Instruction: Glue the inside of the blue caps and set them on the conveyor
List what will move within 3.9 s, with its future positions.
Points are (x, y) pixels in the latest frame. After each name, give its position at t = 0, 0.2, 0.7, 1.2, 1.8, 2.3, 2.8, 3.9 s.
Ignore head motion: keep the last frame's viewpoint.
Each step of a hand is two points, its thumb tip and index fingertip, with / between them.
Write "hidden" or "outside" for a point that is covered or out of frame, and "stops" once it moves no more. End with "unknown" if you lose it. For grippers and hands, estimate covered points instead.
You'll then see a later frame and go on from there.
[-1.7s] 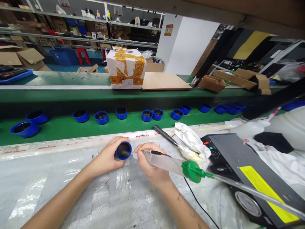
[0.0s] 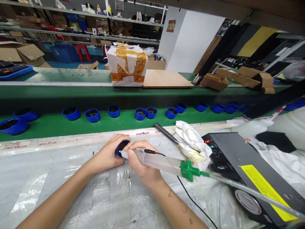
blue cap with black interior: (122, 149) (122, 149) (123, 150) (124, 150) (28, 122) (17, 125) stops
blue cap with black interior: (92, 115) (92, 115) (92, 115) (92, 115) (92, 115) (71, 116) (122, 150) (124, 152)
clear glue syringe with green adapter: (161, 162) (161, 164) (163, 164) (168, 163) (179, 161) (175, 160) (173, 162) (172, 158)
left hand: (126, 156)/(132, 143) (126, 156)/(132, 143) (125, 156)/(132, 144) (123, 156)/(132, 142) (54, 118)/(27, 116) (87, 123)/(86, 123) (126, 155)/(130, 140) (125, 157)/(133, 145)
right hand: (128, 152)/(129, 150) (128, 151)/(129, 150) (131, 147)/(132, 145) (135, 144)/(136, 143) (152, 140)/(153, 139) (147, 141)/(146, 141) (143, 144)/(145, 143) (142, 143)/(143, 143)

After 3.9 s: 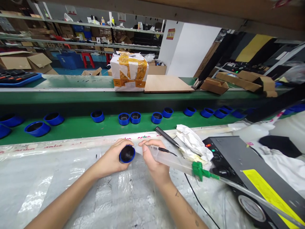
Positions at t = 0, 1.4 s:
right hand: (143, 146)/(145, 146) (140, 153)/(141, 154)

